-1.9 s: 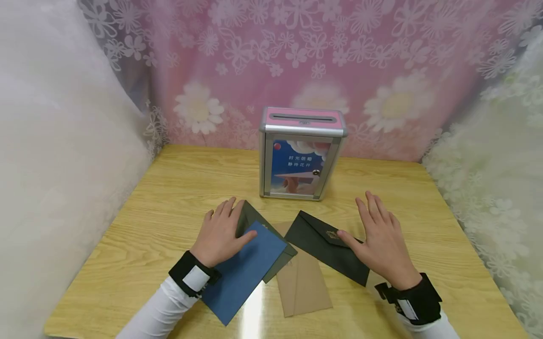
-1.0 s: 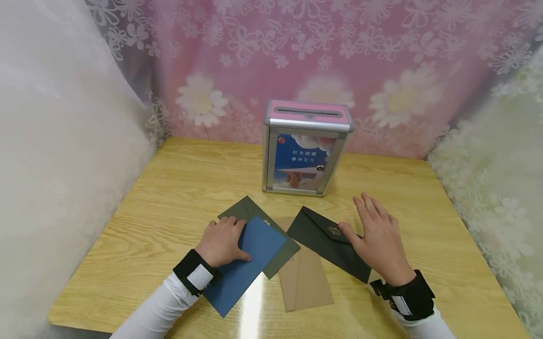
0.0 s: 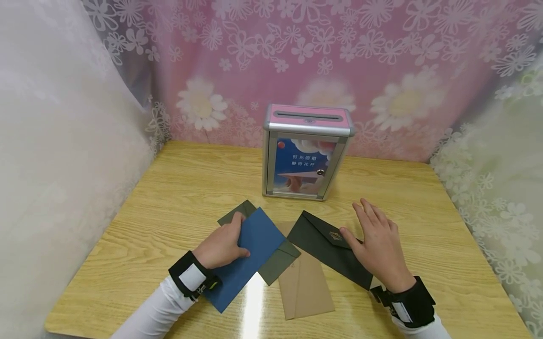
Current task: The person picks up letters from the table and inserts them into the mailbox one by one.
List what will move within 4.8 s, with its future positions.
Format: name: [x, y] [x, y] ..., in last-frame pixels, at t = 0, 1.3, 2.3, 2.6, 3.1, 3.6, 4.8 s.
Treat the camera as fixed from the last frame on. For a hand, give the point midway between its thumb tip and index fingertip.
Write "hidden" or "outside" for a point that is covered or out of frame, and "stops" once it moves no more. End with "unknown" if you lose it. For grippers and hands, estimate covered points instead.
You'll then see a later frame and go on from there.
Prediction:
blue envelope: [243, 256] [287, 207] [297, 183] [303, 182] [313, 172] [321, 117] [317, 76]
left hand: [252, 235] [284, 194] [302, 199] [295, 195] [290, 191] [301, 129] [297, 83]
right hand: [351, 218] [303, 224] [301, 204] [311, 202] [337, 179] [345, 131] [337, 83]

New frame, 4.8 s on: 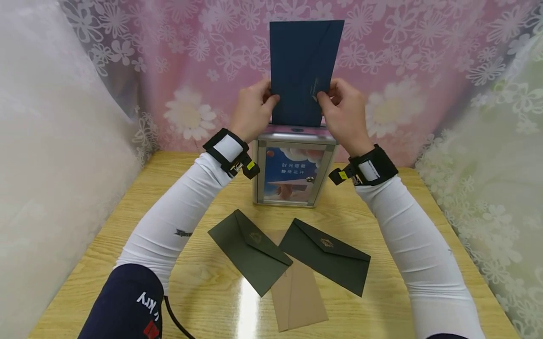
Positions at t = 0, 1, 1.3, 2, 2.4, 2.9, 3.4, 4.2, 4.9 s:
blue envelope: [302, 86] [300, 99] [298, 106] [294, 120] [294, 123] hidden hidden hidden hidden
left hand: [284, 92] [283, 103] [278, 93] [277, 115] [276, 120] [273, 122] [250, 133] [244, 193] [255, 221]
right hand: [322, 91] [331, 73] [325, 91] [317, 116] [317, 118] [321, 120] [340, 135] [340, 179] [328, 202]

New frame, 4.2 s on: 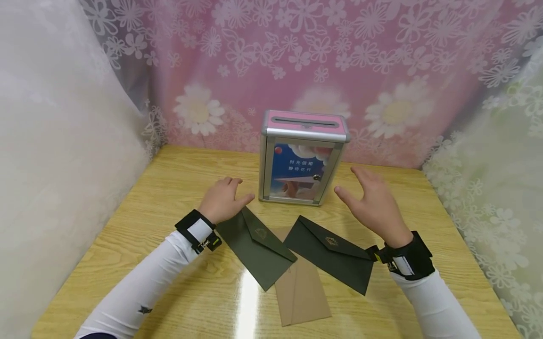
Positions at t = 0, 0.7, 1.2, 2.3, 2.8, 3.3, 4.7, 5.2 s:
olive green envelope: [255, 247] [256, 248] [253, 250] [247, 234] [260, 228] [274, 224] [307, 170] [309, 143]
left hand: [251, 189] [261, 217] [259, 218] [256, 200] [271, 194] [291, 192] [286, 189] [286, 161]
right hand: [348, 178] [335, 200] [335, 201] [329, 203] [314, 205] [290, 216] [325, 179] [330, 163]

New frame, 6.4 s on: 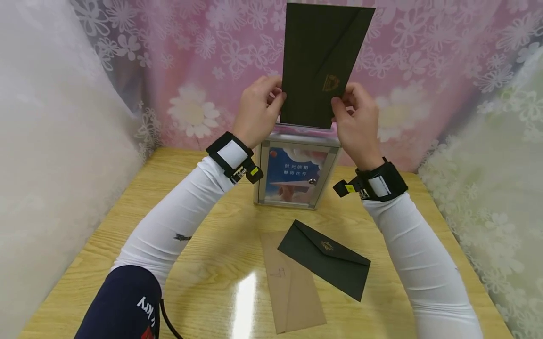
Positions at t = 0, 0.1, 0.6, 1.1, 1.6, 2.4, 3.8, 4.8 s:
olive green envelope: [317, 69] [317, 72] [314, 91] [317, 99] [308, 112] [301, 124] hidden hidden
left hand: [291, 91] [290, 92] [290, 110] [290, 121] [290, 111] [286, 120] [256, 167] [273, 220]
right hand: [336, 96] [334, 96] [333, 100] [353, 70] [333, 100] [323, 121] [347, 163] [334, 191]

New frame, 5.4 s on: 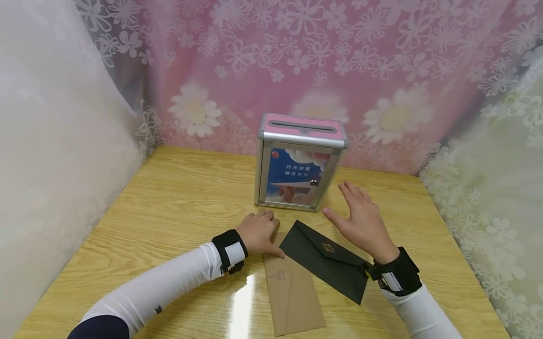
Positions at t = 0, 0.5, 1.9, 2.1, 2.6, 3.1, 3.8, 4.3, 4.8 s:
brown kraft envelope: [290, 281] [289, 279] [283, 273] [276, 263] [262, 244] [264, 223] [296, 209] [307, 198] [321, 176]
left hand: [285, 239] [284, 241] [274, 237] [271, 227] [260, 205] [260, 185] [292, 175] [301, 158] [297, 180]
right hand: [336, 197] [335, 199] [337, 200] [338, 199] [337, 199] [334, 202] [314, 209] [324, 206] [336, 187]

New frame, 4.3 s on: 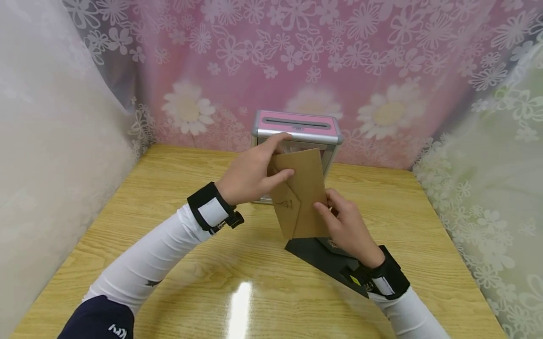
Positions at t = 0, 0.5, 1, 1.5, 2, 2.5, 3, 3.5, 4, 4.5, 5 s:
brown kraft envelope: [300, 195] [315, 173] [312, 158] [317, 115] [323, 75] [318, 60] [307, 83] [313, 93] [303, 104] [297, 116] hidden
left hand: [295, 155] [291, 177] [289, 172] [292, 131] [295, 97] [293, 84] [288, 100] [289, 115] [284, 100] [282, 110] [280, 115]
right hand: [319, 202] [330, 183] [328, 170] [334, 131] [341, 96] [336, 85] [328, 95] [343, 64] [324, 94] [317, 112] [320, 113]

